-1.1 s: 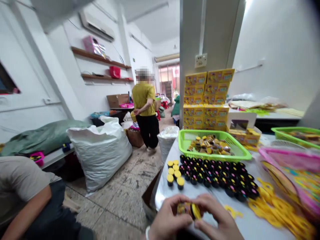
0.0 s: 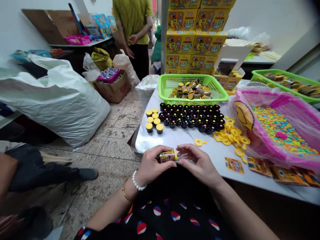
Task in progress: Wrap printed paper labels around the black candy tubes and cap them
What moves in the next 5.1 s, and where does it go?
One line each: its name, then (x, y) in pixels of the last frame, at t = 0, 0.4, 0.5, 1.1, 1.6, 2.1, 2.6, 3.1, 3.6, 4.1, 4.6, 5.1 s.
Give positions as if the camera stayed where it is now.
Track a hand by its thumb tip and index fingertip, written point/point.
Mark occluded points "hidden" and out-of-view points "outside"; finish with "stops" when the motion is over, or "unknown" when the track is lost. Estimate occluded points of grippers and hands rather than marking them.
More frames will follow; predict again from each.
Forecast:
printed orange label sleeve: (167, 157) (170, 156) (170, 157) (173, 158) (174, 159) hidden hidden hidden hidden hidden hidden hidden
black candy tube with yellow cap: (159, 129) (159, 129) (159, 129) (159, 129) (159, 129) (159, 129) (159, 129) (159, 129) (159, 129) (159, 129) (159, 129) (166, 144)
printed orange label sleeve: (234, 165) (234, 165) (234, 165) (234, 165) (234, 165) (234, 165) (230, 161) (189, 147) (166, 150) (166, 149) (155, 153) (152, 150)
left hand: (177, 164)/(175, 152) (178, 167)/(178, 151) (176, 163)/(174, 152) (177, 161)/(175, 151) (173, 150)/(173, 151) (165, 158)/(166, 158) (160, 150)/(159, 148) (187, 149)/(184, 146) (162, 145)/(161, 147) (163, 149)/(162, 148) (154, 152)/(153, 154) (148, 149)/(151, 152)
right hand: (180, 158)/(178, 152) (177, 158)/(177, 156) (177, 160)/(178, 155) (182, 162)/(177, 150) (177, 165)/(171, 149) (226, 109)/(225, 110) (239, 157)/(235, 156) (195, 148)/(196, 148) (166, 148)/(170, 152) (166, 148)/(168, 153) (158, 141)/(163, 143) (167, 145)/(166, 136)

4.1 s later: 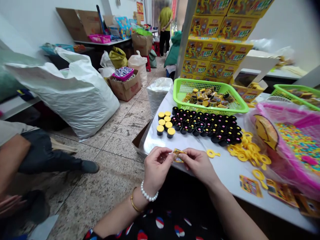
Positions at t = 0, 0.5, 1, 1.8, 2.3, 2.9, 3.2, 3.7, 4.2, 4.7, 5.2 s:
black candy tube with yellow cap: (170, 133) (170, 133) (177, 150) (177, 153) (180, 158) (182, 160) (185, 165) (191, 166) (191, 167) hidden hidden
printed orange label sleeve: (178, 155) (165, 158) (162, 153) (166, 152) (170, 155) (179, 159) (182, 164) (189, 165) (188, 166) hidden hidden
left hand: (175, 154)/(173, 153) (165, 156)/(163, 158) (160, 152)/(161, 155) (165, 152)/(163, 153) (168, 155)/(162, 147) (185, 168)/(185, 155) (189, 173)/(190, 162) (194, 171)/(196, 161) (193, 167)/(192, 168) (173, 165)/(173, 164) (203, 175)/(201, 174)
right hand: (178, 154)/(179, 159) (170, 145)/(174, 147) (181, 151)/(180, 141) (177, 158)/(181, 150) (183, 166)/(185, 155) (189, 170)/(190, 155) (198, 175)/(193, 161) (197, 178)/(199, 159) (193, 180)/(192, 166) (253, 121)/(250, 126) (249, 185)/(245, 179)

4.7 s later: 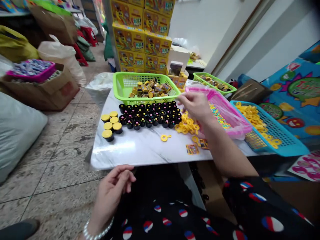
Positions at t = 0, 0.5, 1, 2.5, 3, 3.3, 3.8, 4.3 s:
black candy tube with yellow cap: (107, 135) (107, 135) (107, 135) (107, 135) (107, 135) (107, 135) (134, 151) (140, 149)
printed orange label sleeve: (193, 149) (192, 149) (135, 163) (134, 160) (123, 164) (102, 171) (99, 173) (118, 161)
left hand: (130, 170)/(132, 169) (158, 165)/(158, 165) (142, 163)/(140, 160) (123, 167)/(128, 166) (119, 169)/(118, 173) (100, 175)/(100, 175) (94, 174)/(96, 174) (112, 161)/(114, 166)
right hand: (181, 106)/(181, 109) (191, 153)/(189, 150) (144, 163)/(138, 159) (133, 158)/(134, 163) (124, 168)/(126, 168) (110, 143)/(102, 141) (138, 151)/(132, 152) (139, 151)/(139, 145)

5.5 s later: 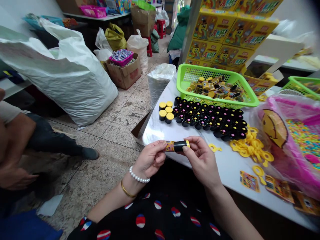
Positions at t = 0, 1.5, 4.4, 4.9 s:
black candy tube with yellow cap: (181, 145) (176, 155) hidden hidden
printed orange label sleeve: (170, 146) (173, 156) hidden hidden
left hand: (169, 144)/(167, 146) (180, 164)/(178, 152) (163, 145)/(162, 145) (145, 142)/(147, 146)
right hand: (183, 147)/(185, 141) (184, 161)/(183, 151) unknown

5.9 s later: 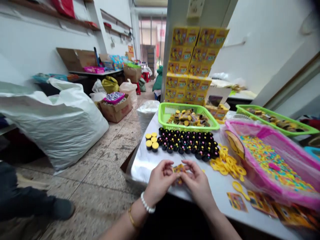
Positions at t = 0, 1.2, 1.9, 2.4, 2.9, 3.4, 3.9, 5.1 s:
black candy tube with yellow cap: (155, 147) (155, 147) (155, 147) (155, 147) (155, 147) (152, 151) (161, 163) (159, 171)
printed orange label sleeve: (179, 171) (194, 134) (168, 160) (161, 167) (150, 176) (133, 178) (135, 174) (152, 171)
left hand: (180, 172)/(175, 165) (176, 149)/(174, 145) (161, 164)/(161, 161) (162, 166)/(161, 169) (152, 175)/(154, 182) (126, 175)/(135, 180) (132, 175)/(138, 176) (152, 170)/(151, 171)
right hand: (180, 170)/(183, 162) (193, 136)/(192, 137) (166, 163)/(166, 162) (163, 165)/(164, 169) (158, 174)/(158, 175) (151, 152)/(153, 152) (167, 162)/(163, 156) (162, 174)/(165, 164)

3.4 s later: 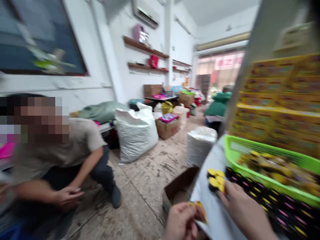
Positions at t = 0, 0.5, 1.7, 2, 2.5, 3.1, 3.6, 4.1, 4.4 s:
black candy tube with yellow cap: (221, 190) (251, 219) (248, 228) (258, 233) (261, 235) outside outside (269, 238) outside
printed orange label sleeve: (198, 211) (206, 209) (227, 218) (232, 222) (235, 227) (238, 224) (240, 226) (241, 228) (242, 229)
left hand: (194, 203)/(199, 214) (205, 208)/(208, 213) (230, 218)/(224, 218) (234, 222)/(229, 222) (237, 226)/(236, 231) (238, 225)/(235, 224) (241, 225)/(240, 229) (242, 228)/(238, 228) (245, 232)/(239, 233)
right hand: (217, 189)/(220, 191) (262, 223)/(245, 206) (248, 234)/(251, 222) (254, 238)/(260, 226) outside/(263, 229) outside/(288, 236) outside/(273, 235) outside/(272, 234) outside/(273, 238)

